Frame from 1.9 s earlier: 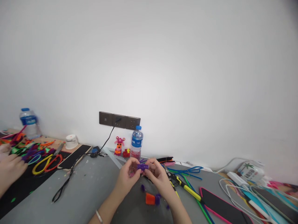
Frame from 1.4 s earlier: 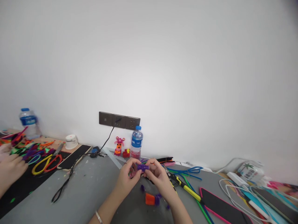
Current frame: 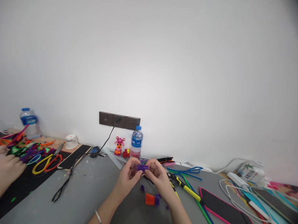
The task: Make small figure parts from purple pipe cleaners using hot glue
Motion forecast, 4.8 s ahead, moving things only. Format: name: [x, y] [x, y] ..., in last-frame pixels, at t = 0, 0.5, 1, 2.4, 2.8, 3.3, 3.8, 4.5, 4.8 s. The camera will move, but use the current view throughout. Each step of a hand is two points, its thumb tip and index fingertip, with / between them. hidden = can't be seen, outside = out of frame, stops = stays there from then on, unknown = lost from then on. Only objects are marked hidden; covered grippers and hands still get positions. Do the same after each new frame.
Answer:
right hand: [145, 169]/[147, 168] [144, 171]/[146, 170] [145, 169]/[147, 169] [146, 173]/[146, 171] [145, 172]/[146, 170] [144, 170]/[146, 169] [146, 170]/[147, 171] [145, 167]/[143, 163] [146, 166]/[146, 165]

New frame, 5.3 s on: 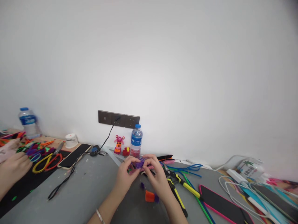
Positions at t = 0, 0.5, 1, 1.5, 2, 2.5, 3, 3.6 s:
left hand: [139, 166]/[141, 163] [137, 162]/[136, 158] [138, 164]/[138, 160] [141, 169]/[141, 160] [140, 165]/[140, 161] [139, 164]/[138, 162] [139, 165]/[138, 164] [141, 167]/[140, 163]
right hand: [144, 165]/[143, 169] [159, 157]/[154, 161] [147, 163]/[145, 157] [146, 163]/[145, 168] [146, 163]/[144, 160] [145, 165]/[143, 162] [145, 165]/[144, 163] [147, 164]/[144, 158]

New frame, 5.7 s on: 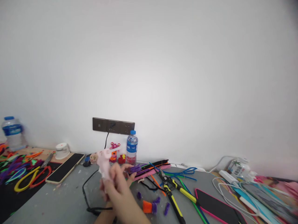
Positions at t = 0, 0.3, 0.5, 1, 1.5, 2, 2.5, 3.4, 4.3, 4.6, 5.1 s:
purple coiled pipe cleaner piece: hidden [129, 169] [130, 164] [127, 164] stops
pink hot glue gun: [104, 161] [141, 164] [154, 165] [151, 167] [143, 172] [144, 172] [146, 171] [148, 169] [144, 172] [145, 171] [147, 170]
right hand: [107, 179]/[102, 188] [140, 184]/[139, 180] [152, 176]/[144, 172] [148, 171]/[140, 172] [140, 178]/[139, 185] [140, 177]/[137, 184] [142, 176]/[139, 184] [144, 173]/[141, 182] [141, 178]/[139, 186] [142, 176]/[138, 185] [144, 174]/[141, 183]

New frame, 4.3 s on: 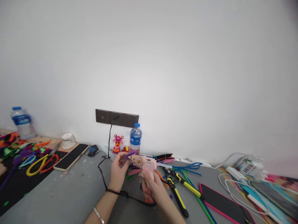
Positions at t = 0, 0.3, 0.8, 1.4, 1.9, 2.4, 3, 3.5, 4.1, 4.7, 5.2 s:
purple coiled pipe cleaner piece: [129, 154] [130, 154] [130, 155] [130, 155] [130, 154] [129, 154] [131, 154] [129, 154] [130, 155] [132, 156] [135, 160]
pink hot glue gun: [147, 164] [148, 164] [151, 163] [152, 162] [148, 164] [149, 164] [152, 162] [114, 175] [67, 185] [69, 185] [69, 185]
short purple pipe cleaner piece: [171, 196] [171, 196] [171, 196] [171, 196] [171, 196] [171, 196] [171, 196] [171, 196] [171, 196] [171, 196] [169, 182]
left hand: [130, 158]/[129, 155] [130, 158]/[129, 155] [130, 158]/[129, 155] [130, 158]/[128, 154] [130, 158]/[129, 154] [130, 158]/[128, 154] [129, 158]/[127, 155] [131, 157]/[127, 155] [131, 158]/[129, 155] [133, 159]/[130, 156] [135, 162]/[134, 159]
right hand: [144, 170]/[142, 177] [145, 168]/[141, 176] [148, 166]/[144, 175] [149, 166]/[146, 173] [144, 170]/[141, 177] [144, 169]/[142, 176] [147, 165]/[147, 172] [117, 199]/[116, 173] [66, 211]/[69, 195] [176, 196]/[168, 194] [173, 185]/[169, 185]

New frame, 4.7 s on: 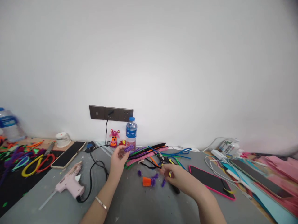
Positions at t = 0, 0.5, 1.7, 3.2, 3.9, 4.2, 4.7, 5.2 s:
purple coiled pipe cleaner piece: [129, 149] [132, 151] [133, 151] [131, 150] [132, 151] [133, 151] [134, 152] [135, 152]
short purple pipe cleaner piece: [163, 183] [163, 167] [146, 143] [144, 146] [145, 145] [147, 146] [145, 144] [140, 149]
left hand: [130, 151]/[127, 148] [132, 153]/[131, 151] [132, 154]/[131, 151] [131, 152]/[128, 150] [132, 152]/[130, 150] [132, 153]/[130, 151] [134, 154]/[133, 150] [134, 154]/[134, 149]
right hand: [169, 178]/[162, 177] [166, 169]/[163, 170] [146, 146]/[144, 142] [147, 144]/[147, 147] [149, 144]/[150, 147] [150, 144]/[151, 147] [148, 145]/[149, 147] [141, 148]/[141, 151]

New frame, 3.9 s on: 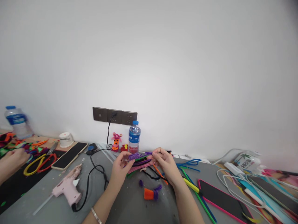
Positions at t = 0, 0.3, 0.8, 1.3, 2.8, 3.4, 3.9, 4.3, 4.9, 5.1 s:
short purple pipe cleaner piece: [149, 153] [150, 154] [149, 152] [142, 157] [140, 161] [139, 162] [139, 163] [139, 162] hidden hidden
left hand: [134, 159]/[131, 156] [134, 160]/[132, 157] [136, 161]/[135, 156] [136, 161]/[136, 155] [136, 162]/[136, 160] [135, 162]/[135, 159] [136, 162]/[136, 160] [135, 161]/[135, 159] [136, 161]/[135, 158] [136, 161]/[134, 155]
right hand: [153, 152]/[153, 155] [154, 152]/[155, 154] [151, 152]/[152, 155] [143, 155]/[144, 159] [143, 159]/[143, 162] [142, 160]/[142, 163] [142, 160]/[142, 164] [142, 160]/[142, 163] [143, 158]/[141, 162] [143, 157]/[141, 161]

